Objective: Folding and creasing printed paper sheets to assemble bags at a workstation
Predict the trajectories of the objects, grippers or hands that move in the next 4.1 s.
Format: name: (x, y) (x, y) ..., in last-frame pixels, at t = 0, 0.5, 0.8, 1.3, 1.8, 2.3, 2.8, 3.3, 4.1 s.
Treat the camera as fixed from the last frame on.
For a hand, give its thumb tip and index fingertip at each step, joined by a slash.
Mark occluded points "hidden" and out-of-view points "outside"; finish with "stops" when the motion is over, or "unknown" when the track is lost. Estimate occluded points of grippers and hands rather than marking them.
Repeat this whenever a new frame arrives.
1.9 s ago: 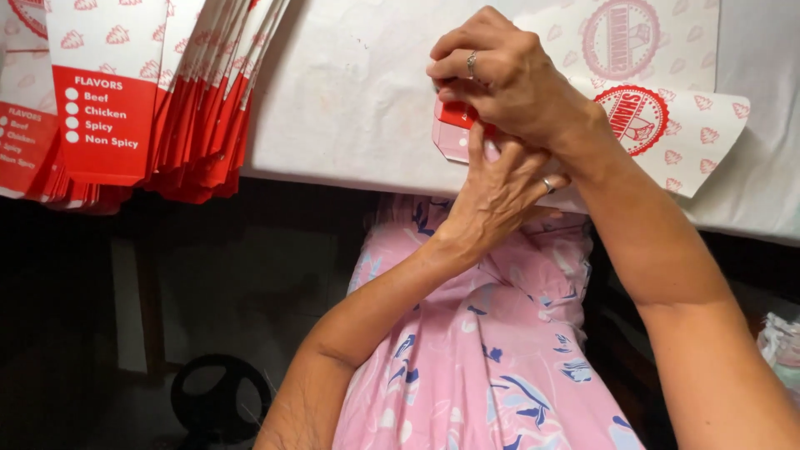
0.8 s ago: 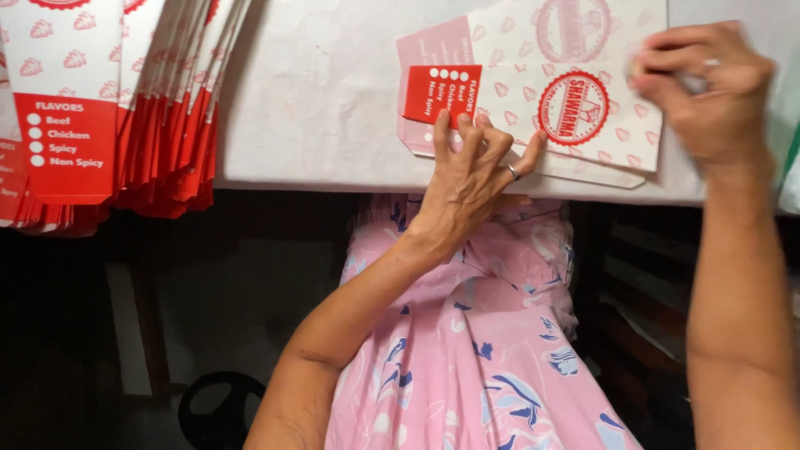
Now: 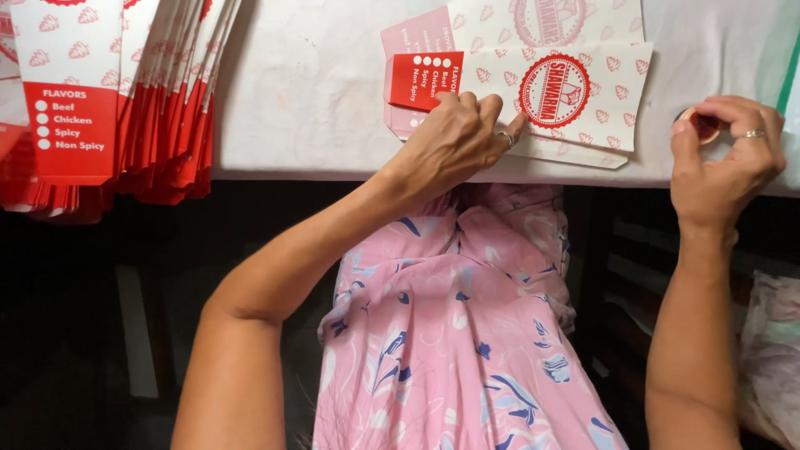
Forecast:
red and white shawarma paper bag: (522, 90) (199, 46) (82, 73) (95, 58) stops
red and white shawarma paper bag: (525, 30) (525, 30) (525, 30) (526, 68) stops
small round jar with red top: (702, 126) (721, 107) (715, 104) stops
left hand: (480, 119)/(528, 110) (221, 62)/(213, 60) (163, 84)/(62, 60) (220, 66)/(79, 44) (457, 138)/(453, 131) stops
right hand: (690, 121)/(700, 107) (707, 98)/(710, 91) (698, 89)/(713, 92) (558, 153)/(569, 145) (562, 148)/(566, 145) stops

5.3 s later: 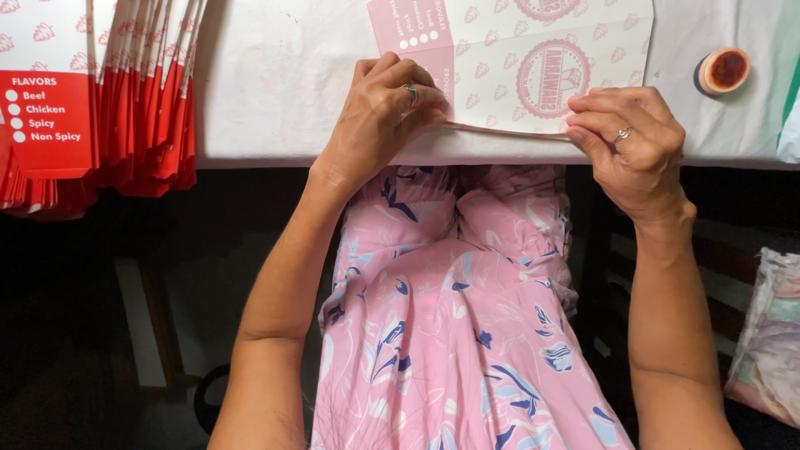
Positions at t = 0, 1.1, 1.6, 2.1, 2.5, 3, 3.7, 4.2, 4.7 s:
left hand: (448, 110)/(446, 105) (446, 112)/(443, 102) (445, 106)/(443, 102) (447, 125)/(441, 103) (443, 127)/(441, 105) (449, 118)/(444, 104) (436, 102)/(441, 100) (421, 106)/(411, 98) (402, 100)/(393, 108)
right hand: (568, 114)/(571, 118) (546, 122)/(566, 119) (553, 107)/(569, 114) (542, 111)/(561, 116) (536, 126)/(560, 121) (541, 119)/(561, 117) (471, 121)/(498, 112) (454, 108)/(464, 116) (454, 106)/(468, 113)

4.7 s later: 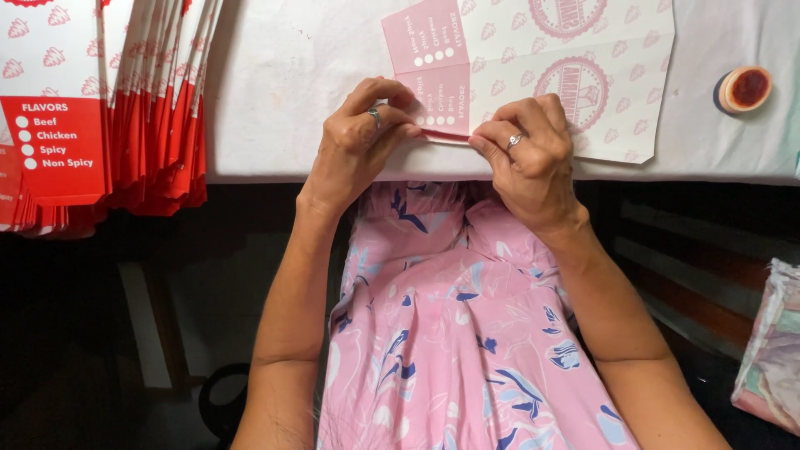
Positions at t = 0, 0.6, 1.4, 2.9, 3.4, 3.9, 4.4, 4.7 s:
small round jar with red top: (746, 90) (746, 90) (746, 90) (746, 90) (746, 90) (746, 90) (750, 84) (549, 139)
left hand: (416, 122)/(407, 130) (417, 111)/(400, 124) (440, 127)/(444, 119) (480, 207)/(528, 130) (481, 206)/(528, 129) (433, 147)/(526, 128) (436, 152)/(527, 128) (446, 155)/(526, 129)
right hand: (469, 127)/(483, 134) (475, 121)/(488, 122) (474, 125)/(490, 124) (567, 129)/(585, 128) (595, 133)/(620, 139) (628, 129)/(640, 136) (717, 96)/(753, 93) (545, 141)/(561, 125)

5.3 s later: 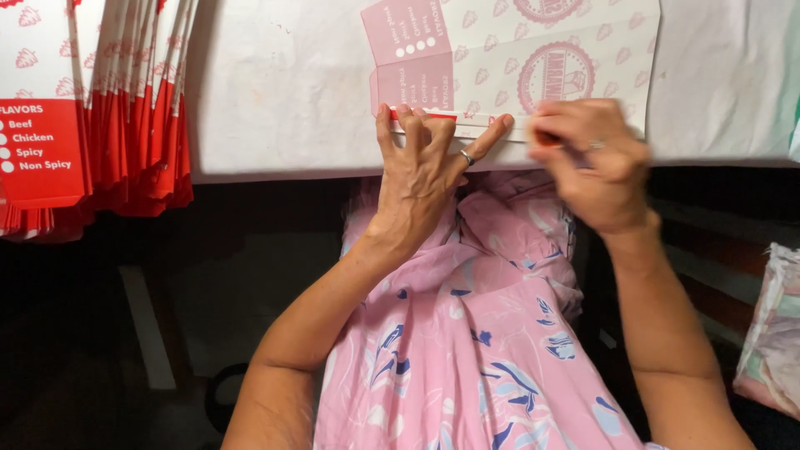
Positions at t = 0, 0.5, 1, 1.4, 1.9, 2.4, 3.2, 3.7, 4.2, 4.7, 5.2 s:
red and white shawarma paper bag: (524, 44) (519, 40) (515, 41) (517, 42) (515, 45) (518, 39) (518, 39) (518, 28) (517, 24) (519, 68) (519, 71)
small round jar with red top: (544, 134) (478, 122) (448, 120) (440, 121) (387, 107) (379, 101) (335, 101) stops
left hand: (431, 151)/(507, 120) (475, 163)/(464, 109) (462, 134)/(466, 105) (470, 146)/(454, 97) (405, 116)/(397, 88) (391, 111)/(386, 81) (493, 164)/(491, 137) (504, 155)/(483, 102) (504, 153)/(483, 102) (486, 140)/(480, 110) (422, 90)/(426, 103)
right hand: (536, 138)/(549, 122) (466, 122)/(473, 101) (448, 134)/(469, 87) (495, 145)/(501, 125) (504, 135)/(505, 129) (502, 131)/(504, 127) (497, 112)/(508, 117) outside outside (498, 97)/(501, 102) (521, 102)/(523, 107)

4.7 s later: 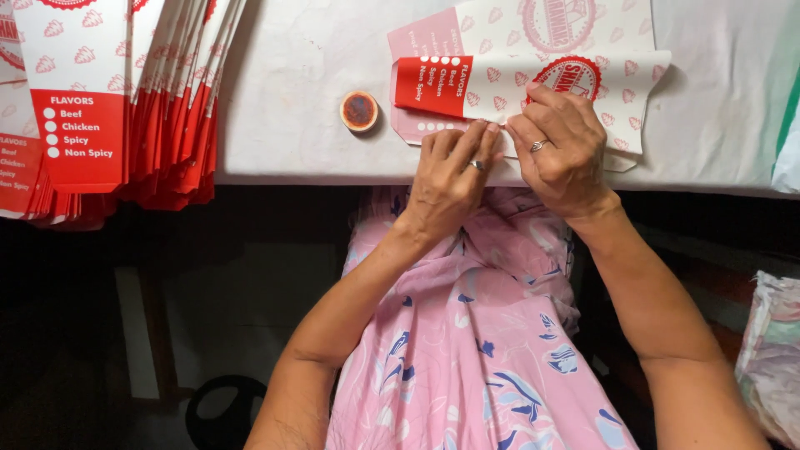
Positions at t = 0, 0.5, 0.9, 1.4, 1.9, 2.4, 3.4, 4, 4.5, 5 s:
red and white shawarma paper bag: (531, 90) (533, 94) (536, 94) (536, 96) (536, 96) (537, 95) (547, 93) (536, 88) (522, 88) (540, 71)
small round jar with red top: (359, 111) (359, 111) (359, 111) (359, 111) (359, 111) (359, 111) (359, 111) (495, 72) (551, 57) (411, 71)
left hand: (498, 154)/(494, 126) (441, 106)/(444, 117) (447, 106)/(445, 117) (450, 110)/(453, 119) (458, 122)/(479, 114) (462, 117)/(460, 135) (499, 154)/(516, 130) (539, 186)/(535, 135) (542, 185)/(541, 119) (538, 178)/(529, 146)
right hand: (511, 115)/(514, 120) (532, 121)/(533, 126) (587, 132)/(581, 139) (587, 134)/(587, 140) (597, 132)/(600, 144) (600, 135)/(600, 142) (432, 115)/(419, 103) (483, 82)/(482, 63) (534, 63)/(532, 46) (399, 75)/(395, 68)

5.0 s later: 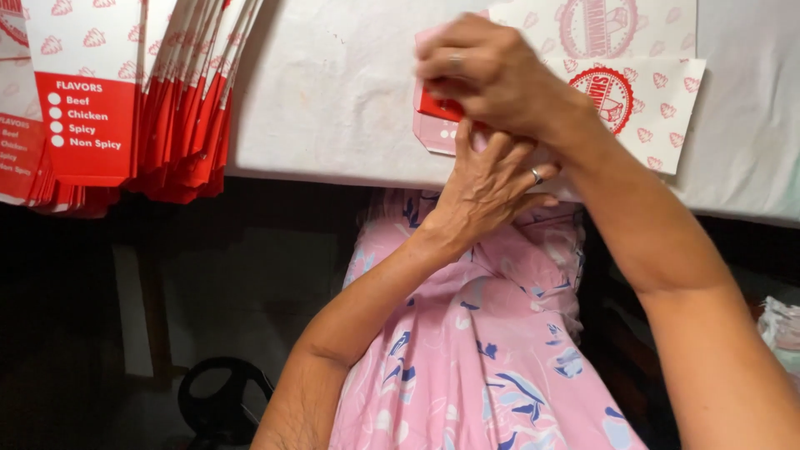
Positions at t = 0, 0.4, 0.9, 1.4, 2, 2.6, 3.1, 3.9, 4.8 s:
red and white shawarma paper bag: (578, 95) (562, 104) (562, 105) (577, 107) (564, 116) (320, 71) (107, 33) stops
printed shawarma paper sheet: (569, 35) (569, 35) (569, 35) (569, 35) (569, 35) (569, 35) (563, 86) stops
small round jar with red top: (438, 80) (748, 76) (687, 153) (435, 82) (743, 100) (751, 105) stops
left hand: (558, 198)/(551, 165) (560, 203)/(573, 140) (554, 207)/(572, 143) (558, 202)/(551, 165) (526, 135)/(563, 133) unknown
right hand: (424, 83)/(421, 76) (717, 82)/(741, 57) (663, 149)/(681, 140) (432, 93)/(432, 76) (737, 103)/(744, 83) (737, 107)/(756, 85) (576, 173)/(594, 167) (580, 165)/(588, 168) (578, 167)/(586, 166)

